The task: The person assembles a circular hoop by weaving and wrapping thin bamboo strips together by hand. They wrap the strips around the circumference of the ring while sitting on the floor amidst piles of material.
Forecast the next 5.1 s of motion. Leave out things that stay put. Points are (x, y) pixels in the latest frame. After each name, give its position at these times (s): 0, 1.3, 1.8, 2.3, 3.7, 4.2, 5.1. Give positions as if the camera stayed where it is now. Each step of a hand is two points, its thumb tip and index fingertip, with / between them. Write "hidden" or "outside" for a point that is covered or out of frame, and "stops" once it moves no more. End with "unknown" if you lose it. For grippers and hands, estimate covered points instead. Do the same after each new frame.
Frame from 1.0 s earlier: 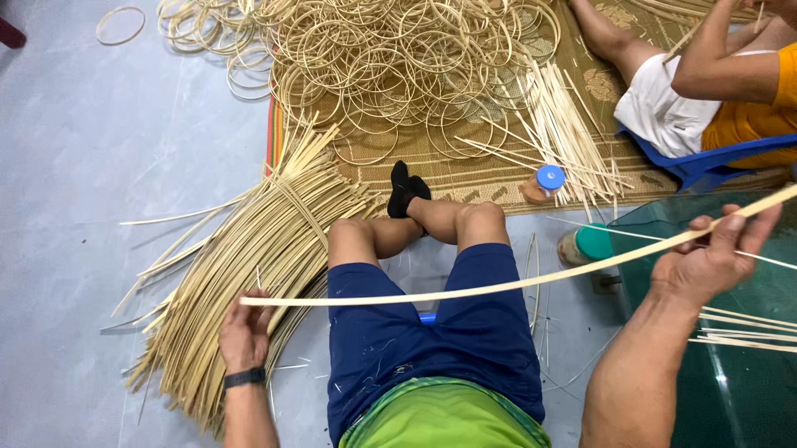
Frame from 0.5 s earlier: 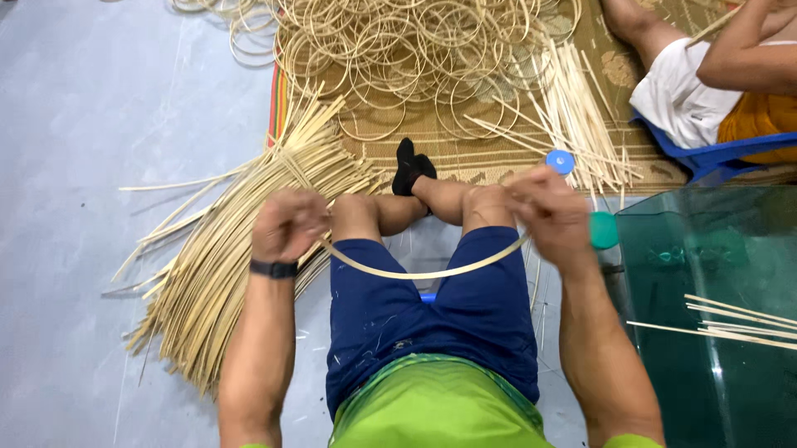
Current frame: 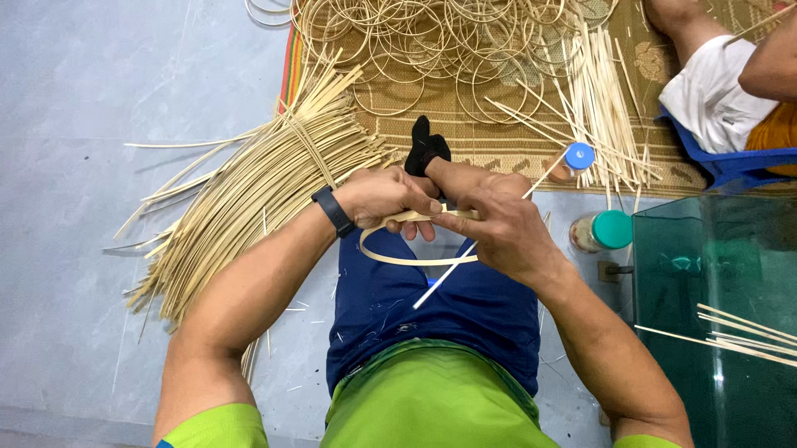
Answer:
wide bamboo hoop strip: (417, 263) (486, 165) (490, 140) (524, 203) (451, 143) (541, 255) (499, 202)
thin white bamboo binding strip: (486, 236) (505, 213) (478, 206) (472, 207) (384, 205) (459, 243) (425, 209)
left hand: (437, 206)/(435, 218) (438, 203)/(451, 204) (437, 192)/(451, 190) (475, 228)/(482, 233) (444, 227)/(448, 228) (472, 280)/(475, 285) (448, 262)/(459, 263)
right hand: (473, 221)/(428, 215) (526, 216)/(507, 198) (500, 220)/(503, 222) (473, 189)/(481, 192) (444, 237)/(439, 230) (446, 211)/(446, 225) (446, 197)/(429, 203)

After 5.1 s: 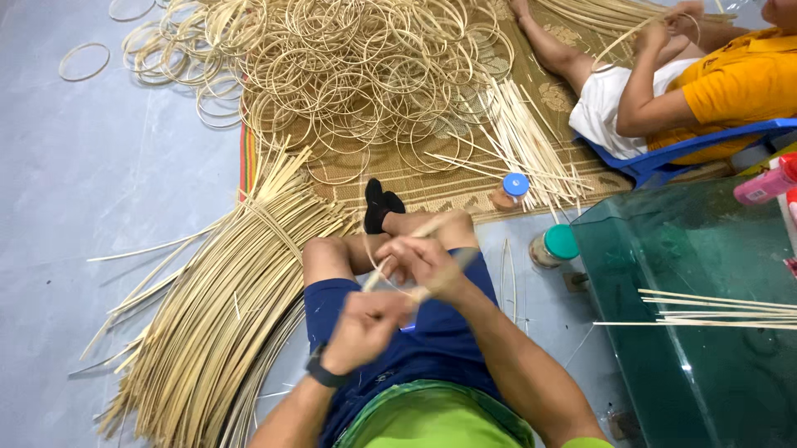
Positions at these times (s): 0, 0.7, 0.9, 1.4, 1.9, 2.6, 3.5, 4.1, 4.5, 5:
wide bamboo hoop strip: (436, 243) (506, 280) (419, 234) (466, 191) (459, 366) (375, 339) (425, 230) (466, 249) (449, 346) (435, 378)
thin white bamboo binding strip: (375, 261) (412, 310) (357, 237) (440, 264) (397, 298) (372, 263) (384, 305) (387, 226) (401, 240) (396, 259)
left hand: (403, 304)/(414, 303) (437, 328)/(442, 331) (393, 276)/(401, 273) (401, 262)/(397, 246) (396, 296)/(400, 301) (391, 268)/(394, 285) (366, 247)/(368, 244) (388, 252)/(388, 256) (361, 232)/(374, 237) (374, 215)/(393, 250)
right hand: (392, 247)/(379, 255) (397, 299)/(394, 300) (403, 276)/(401, 276) (407, 262)/(395, 261) (395, 301)/(395, 285) (408, 274)/(411, 270) (380, 284)/(389, 298) (405, 200)/(407, 210) (422, 263)/(426, 258) (388, 250)/(406, 242)

